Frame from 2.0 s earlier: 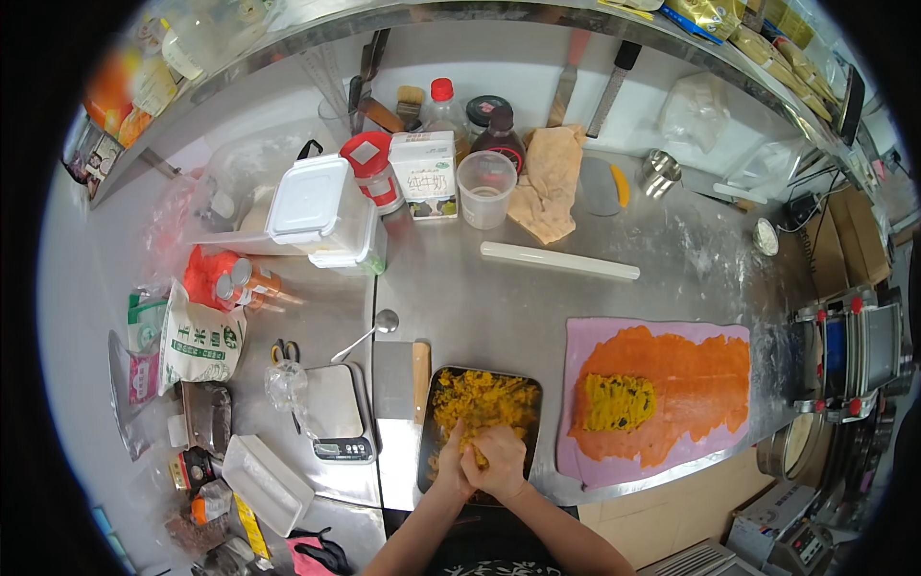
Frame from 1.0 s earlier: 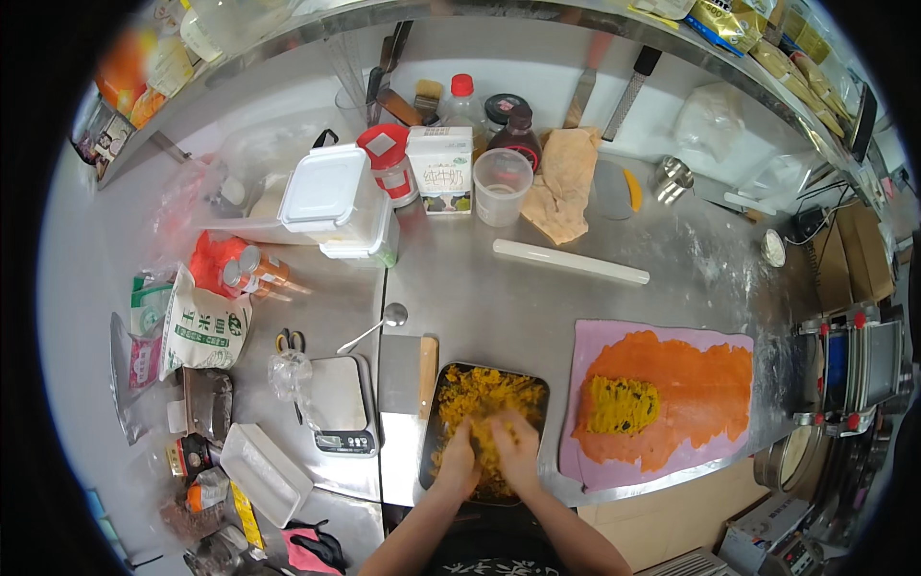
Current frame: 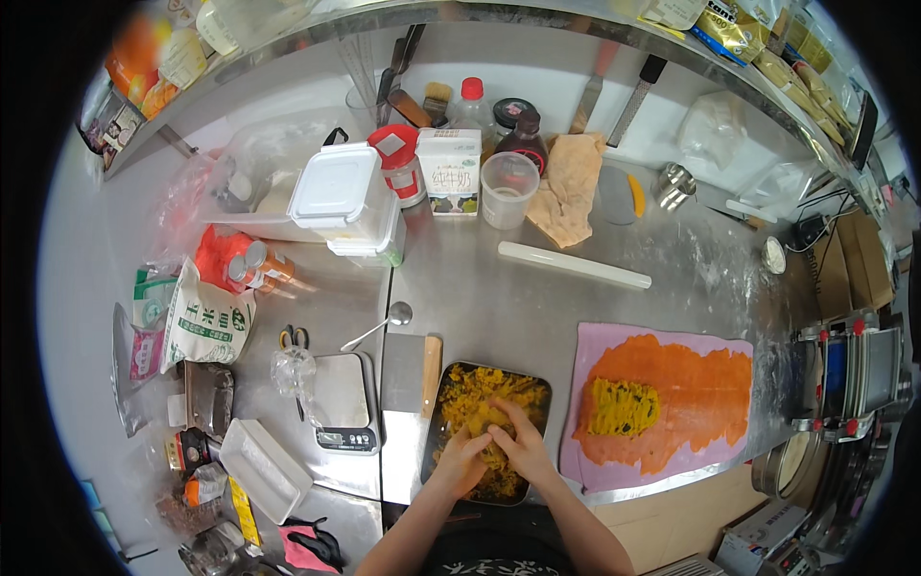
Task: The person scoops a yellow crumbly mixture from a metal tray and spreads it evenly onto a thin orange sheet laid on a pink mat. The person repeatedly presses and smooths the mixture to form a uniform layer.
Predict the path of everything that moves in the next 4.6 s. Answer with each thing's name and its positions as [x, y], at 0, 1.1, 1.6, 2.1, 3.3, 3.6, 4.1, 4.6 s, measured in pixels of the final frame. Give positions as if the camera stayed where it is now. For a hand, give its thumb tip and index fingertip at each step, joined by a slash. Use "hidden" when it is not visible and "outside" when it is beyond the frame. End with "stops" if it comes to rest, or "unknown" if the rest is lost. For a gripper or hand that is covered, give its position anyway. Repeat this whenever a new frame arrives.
clump of yellow filling: [486, 420] [482, 430] [468, 440] [575, 442] [652, 411] [644, 411] [657, 415] [656, 416]
left hand: [485, 428]/[491, 409] [459, 415]/[489, 402] [436, 414]/[478, 408] [561, 424]/[571, 409] [638, 430]/[633, 392] [638, 419]/[637, 396] [666, 450]/[666, 395] [659, 437]/[668, 394]
right hand: [490, 425]/[494, 400] [480, 448]/[496, 405] [487, 437]/[489, 404] [590, 421]/[575, 418] [661, 427]/[668, 392] [649, 414]/[655, 394] [692, 432]/[696, 406] [674, 434]/[679, 409]

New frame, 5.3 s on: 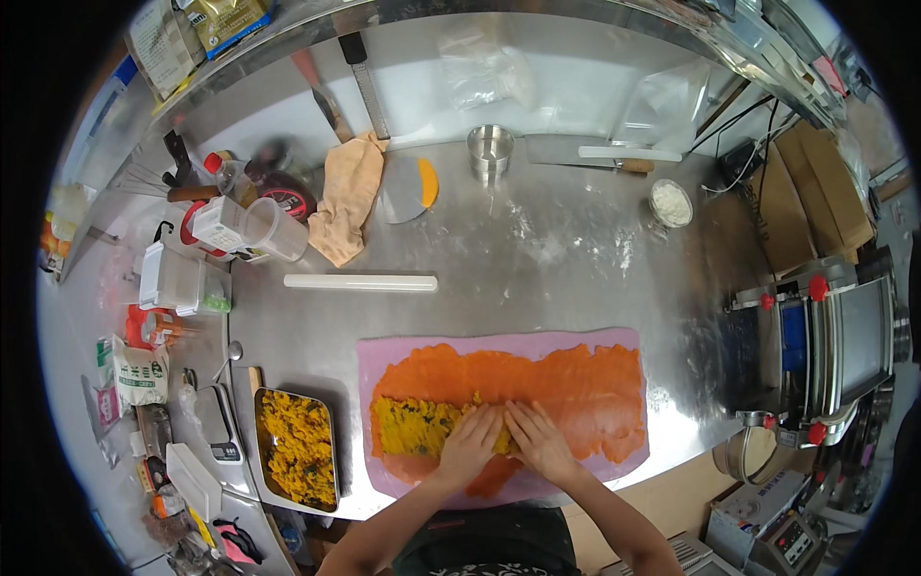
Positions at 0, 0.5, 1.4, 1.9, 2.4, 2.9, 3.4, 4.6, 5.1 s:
left hand: [498, 452]/[498, 410] [484, 453]/[481, 412] [476, 471]/[457, 416] [475, 458]/[477, 410] [474, 473]/[475, 418] [516, 464]/[506, 404] [535, 462]/[525, 406] [510, 458]/[506, 398] [525, 463]/[506, 399]
right hand: [511, 456]/[509, 410] [492, 449]/[492, 411] [466, 454]/[472, 416] [498, 463]/[522, 432] [474, 460]/[491, 431] [543, 447]/[554, 417] [559, 439]/[570, 408] [520, 457]/[527, 407] [533, 446]/[539, 414]

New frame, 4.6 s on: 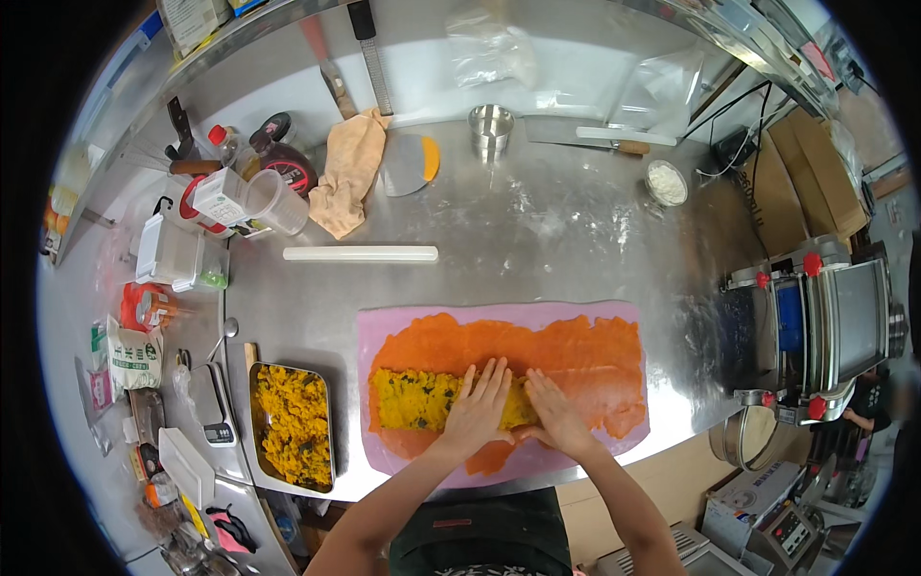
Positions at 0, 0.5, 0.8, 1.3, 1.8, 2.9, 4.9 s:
left hand: [510, 434]/[506, 370] [525, 439]/[506, 373] [537, 438]/[525, 378] [479, 434]/[459, 372] [462, 430]/[445, 371] [486, 451]/[457, 394] [298, 439]/[299, 420]
right hand: [521, 433]/[528, 380] [534, 422]/[540, 388] [552, 413]/[564, 381] [498, 420]/[491, 386] [474, 422]/[481, 381] [481, 426]/[483, 390] [325, 431]/[328, 419]

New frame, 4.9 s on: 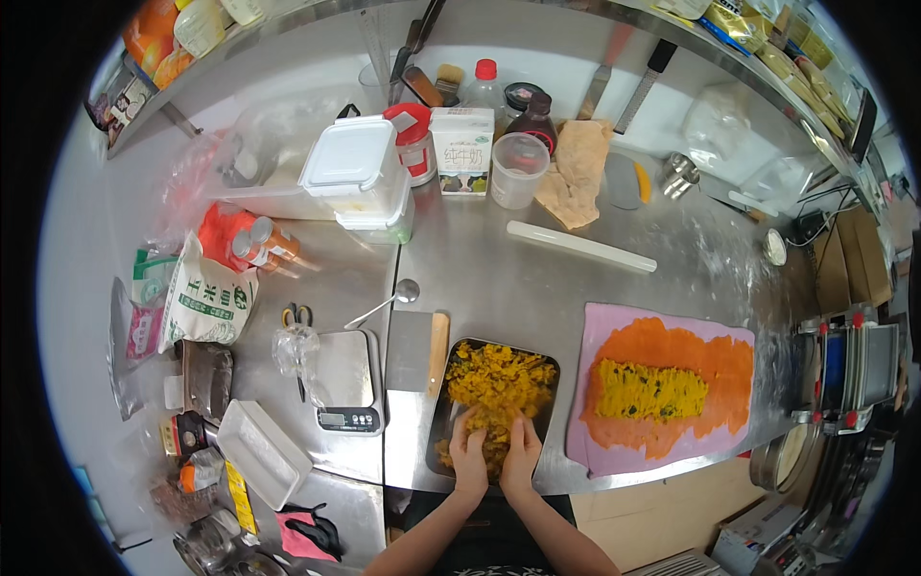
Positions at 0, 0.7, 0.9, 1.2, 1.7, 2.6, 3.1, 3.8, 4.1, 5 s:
clump of yellow filling: [495, 429] [467, 432] [479, 423] [478, 431] [491, 431] [487, 441] stops
left hand: [480, 428]/[479, 407] [451, 397]/[472, 391] [463, 400]/[482, 398] [458, 399]/[484, 395] [472, 408]/[496, 405] [465, 411]/[486, 405] [466, 408]/[491, 402] [473, 403]/[497, 405] [464, 402]/[494, 398] [462, 407]/[501, 397]
right hand: [512, 420]/[509, 408] [473, 419]/[481, 419] [488, 405]/[492, 413] [496, 399]/[493, 400] [487, 427]/[501, 404] [479, 432]/[484, 431] [498, 410]/[496, 395] [478, 426]/[482, 419] [485, 422]/[485, 396] [465, 433]/[473, 411]

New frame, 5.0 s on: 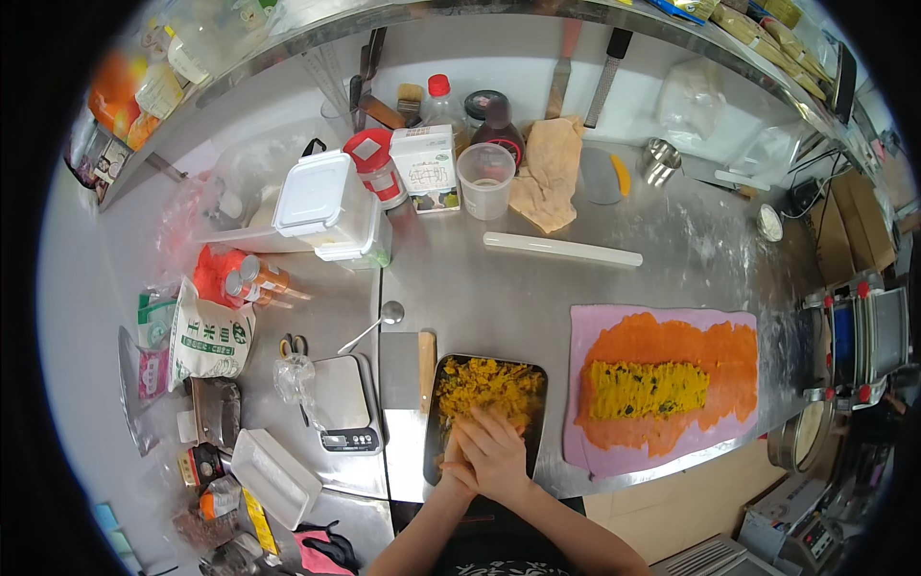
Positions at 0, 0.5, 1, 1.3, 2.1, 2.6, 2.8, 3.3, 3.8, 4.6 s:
clump of yellow filling: [476, 449] [477, 437] [515, 433] [673, 405] [693, 397] [703, 392] [704, 394] [704, 389] [703, 394] [710, 391]
left hand: [456, 422]/[494, 409] [441, 413]/[478, 403] [490, 411]/[510, 403] [650, 390]/[663, 386] [703, 406]/[708, 376] [709, 421]/[704, 376] [706, 420]/[703, 379] [701, 424]/[696, 377] [695, 421]/[698, 371] [714, 421]/[708, 367]
right hand: [455, 448]/[460, 427] [500, 408]/[482, 409] [521, 438]/[529, 421] [681, 392]/[682, 387] [708, 403]/[709, 383] [727, 398]/[735, 371] [727, 396]/[731, 370] [718, 403]/[720, 377] [706, 410]/[710, 373] [732, 387]/[737, 365]

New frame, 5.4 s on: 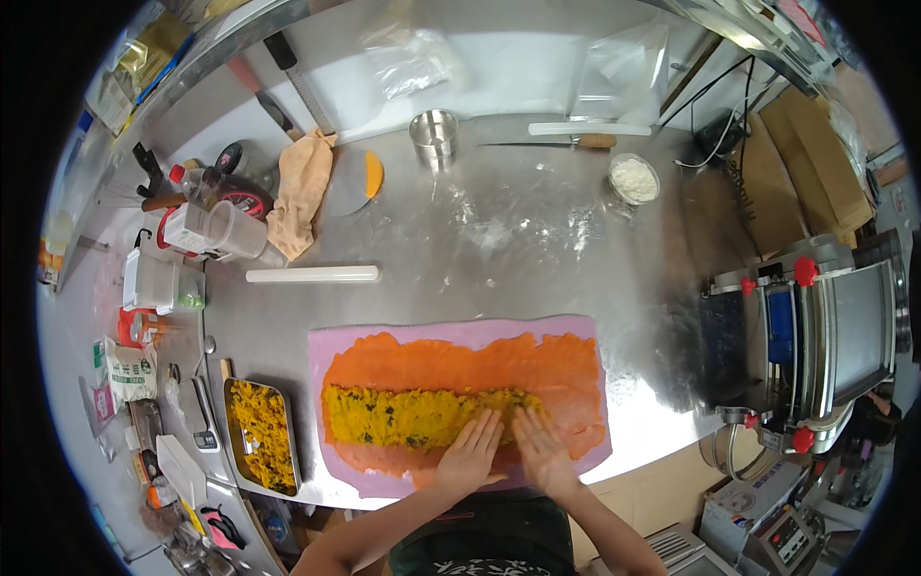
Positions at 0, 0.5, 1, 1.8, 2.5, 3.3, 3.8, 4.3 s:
left hand: [504, 474]/[497, 423] [469, 455]/[450, 400] [486, 451]/[476, 401] [470, 421]/[477, 396] [454, 428]/[455, 394] [485, 460]/[461, 411] [480, 461]/[460, 409] [490, 445]/[479, 390]
right hand: [526, 443]/[518, 419] [487, 463]/[487, 429] [528, 419]/[524, 391] [505, 422]/[489, 396] [520, 426]/[506, 398] [492, 442]/[486, 410] [481, 438]/[478, 408] [542, 438]/[541, 411]

